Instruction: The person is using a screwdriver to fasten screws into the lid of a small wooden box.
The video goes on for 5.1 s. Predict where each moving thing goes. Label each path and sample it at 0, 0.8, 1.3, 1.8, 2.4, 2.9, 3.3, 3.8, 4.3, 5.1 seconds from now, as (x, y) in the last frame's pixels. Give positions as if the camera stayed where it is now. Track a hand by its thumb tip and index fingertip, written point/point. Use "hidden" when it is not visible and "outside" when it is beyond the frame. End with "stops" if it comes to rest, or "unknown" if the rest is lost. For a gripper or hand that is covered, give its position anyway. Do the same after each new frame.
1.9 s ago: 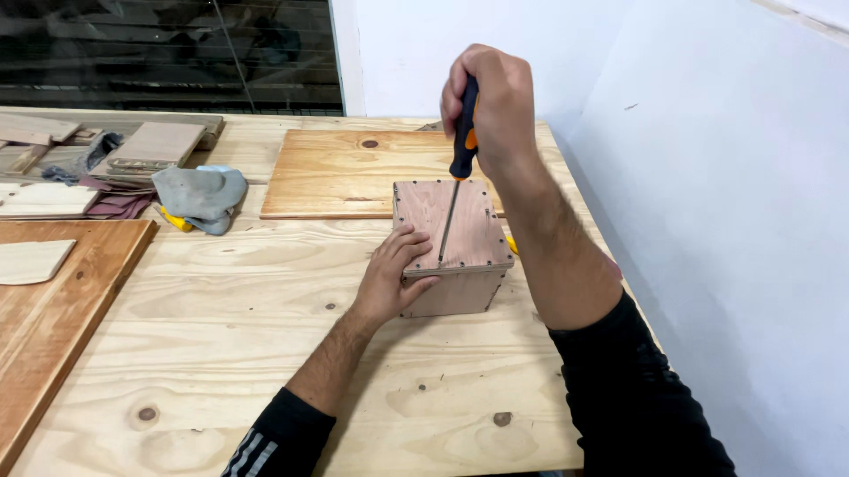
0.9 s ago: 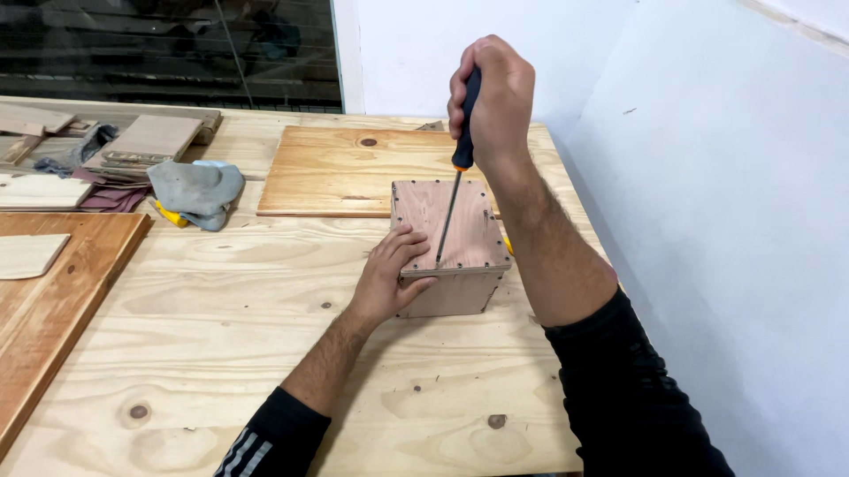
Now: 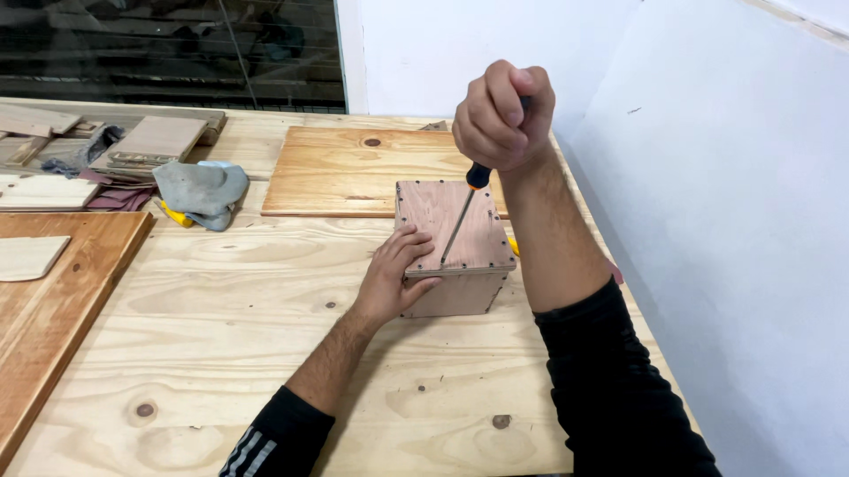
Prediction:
black and orange screwdriver: (479, 174) (470, 162) (469, 159) (465, 162) (469, 173) (475, 167) (463, 168) (463, 161) stops
left hand: (439, 280)/(432, 247) (438, 279)/(431, 247) (438, 279)/(431, 246) (438, 280)/(431, 246) (438, 285)/(418, 233) stops
right hand: (510, 81)/(518, 120) (489, 52)/(475, 88) (489, 52)/(477, 88) (478, 42)/(475, 85) (485, 60)/(497, 110) (500, 73)/(507, 110) (470, 81)/(479, 125) (476, 67)/(471, 91) (492, 54)/(476, 88) (478, 42)/(464, 85)

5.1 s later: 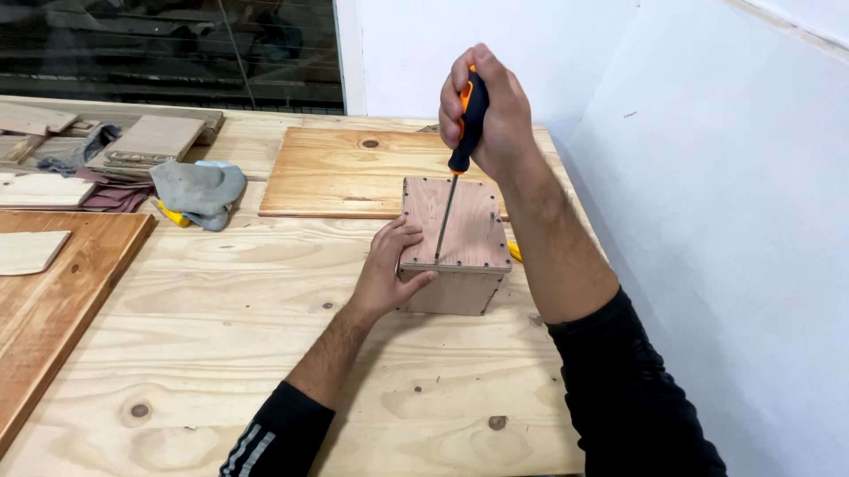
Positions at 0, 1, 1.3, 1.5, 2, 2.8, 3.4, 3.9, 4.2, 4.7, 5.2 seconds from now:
black and orange screwdriver: (460, 159) (454, 201) (448, 163) (458, 109) (452, 165) (438, 107) (449, 96) (463, 175) (451, 103) (447, 162) (454, 181)
left hand: (435, 275)/(420, 238) (512, 63)/(489, 112) (481, 55)/(463, 107) (494, 59)/(478, 105) (498, 82)/(469, 111) (470, 79)/(460, 108) (476, 55)/(478, 97) (519, 109)/(489, 129) (474, 69)/(469, 96) (478, 72)/(467, 96) (489, 104)/(468, 137)
right hand: (478, 46)/(463, 88) (454, 276)/(471, 236) stops

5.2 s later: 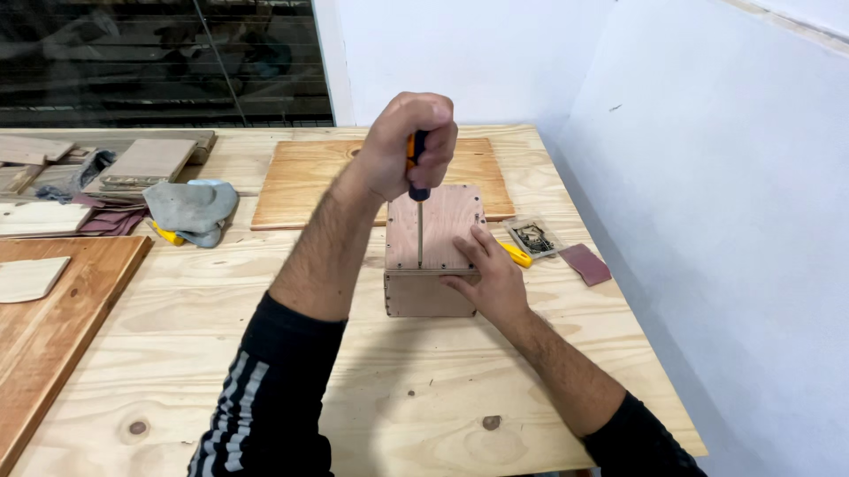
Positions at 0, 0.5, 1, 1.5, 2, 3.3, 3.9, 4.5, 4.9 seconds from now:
black and orange screwdriver: (419, 189) (421, 116) (419, 176) (416, 188) (419, 181) (417, 113) (411, 127) (432, 118) (428, 122)
left hand: (447, 113)/(430, 146) (446, 80)/(441, 127) (432, 72)/(432, 104) (444, 121)/(422, 142) (447, 70)/(432, 111) (455, 84)/(425, 131) (434, 97)/(425, 110) (466, 96)/(449, 119) (463, 92)/(443, 127)

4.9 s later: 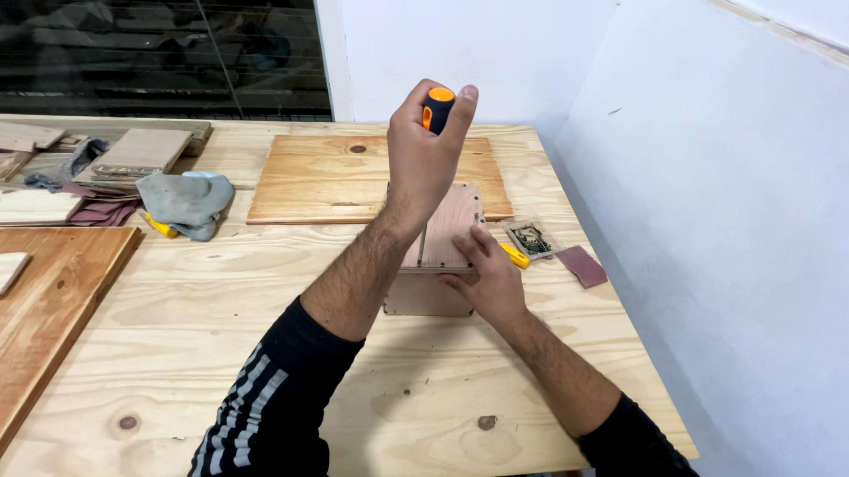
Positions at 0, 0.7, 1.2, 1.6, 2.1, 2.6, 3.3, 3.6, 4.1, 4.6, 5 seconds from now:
black and orange screwdriver: (435, 119) (435, 175) (403, 192) (433, 170) (432, 178) (424, 219) (438, 200) (446, 173) (429, 171) stops
left hand: (472, 89)/(450, 124) (465, 104)/(468, 125) (392, 69)/(396, 103) (468, 92)/(465, 123) (463, 90)/(458, 127) (446, 70)/(451, 115) (467, 64)/(478, 131) (500, 85)/(477, 121) (462, 94)/(447, 119) (468, 79)/(472, 134) (466, 82)/(471, 120)

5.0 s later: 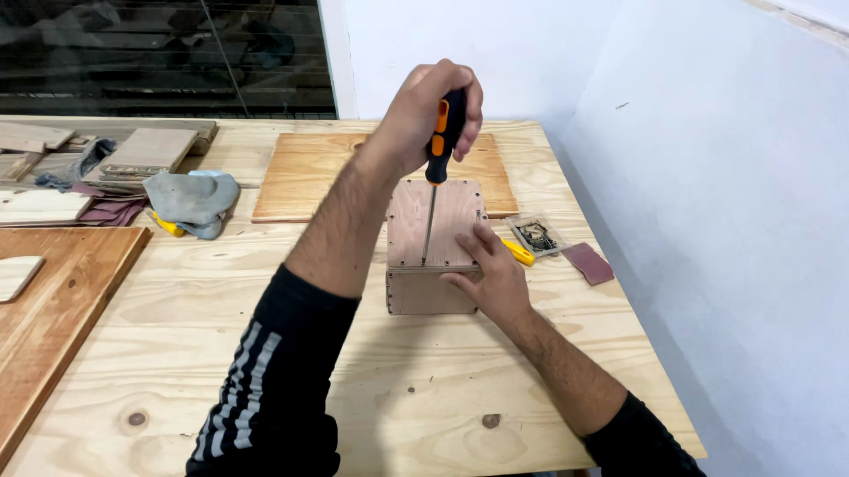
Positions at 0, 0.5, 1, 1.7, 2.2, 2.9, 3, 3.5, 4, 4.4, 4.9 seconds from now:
left hand: (468, 79)/(474, 118) (446, 75)/(433, 107) (460, 69)/(461, 103) (487, 95)/(481, 140) (471, 72)/(465, 109) (453, 74)/(454, 113) (475, 87)/(470, 122) (464, 89)/(442, 114) (438, 65)/(442, 97) (440, 65)/(441, 102) (469, 64)/(460, 120)

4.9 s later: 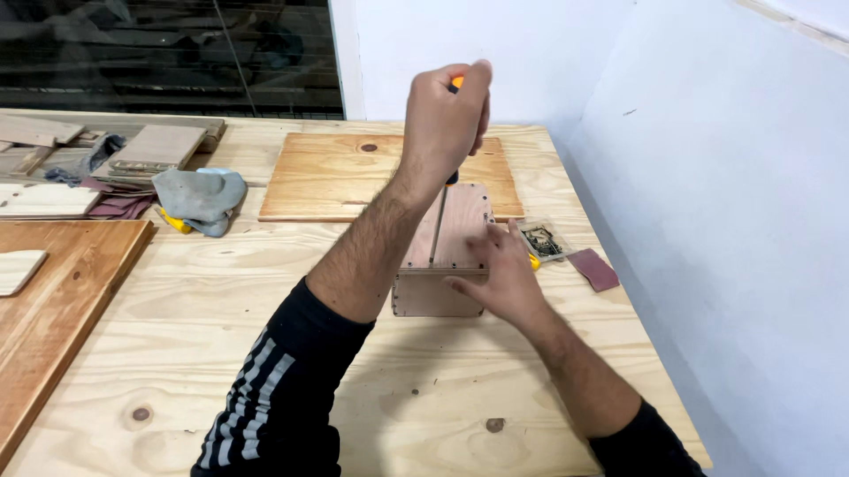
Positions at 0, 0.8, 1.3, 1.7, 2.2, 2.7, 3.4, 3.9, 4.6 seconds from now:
black and orange screwdriver: (452, 176) (452, 168) (441, 170) (443, 169) (446, 171) (439, 174) (451, 159) (442, 167) (444, 184)
left hand: (483, 66)/(473, 121) (425, 276)/(422, 236) stops
right hand: (449, 283)/(469, 243) (465, 49)/(455, 103) (452, 52)/(442, 98) (458, 54)/(445, 98) (442, 36)/(458, 107) (449, 41)/(451, 117) (464, 40)/(453, 82) (439, 50)/(436, 99) (432, 82)/(454, 130)

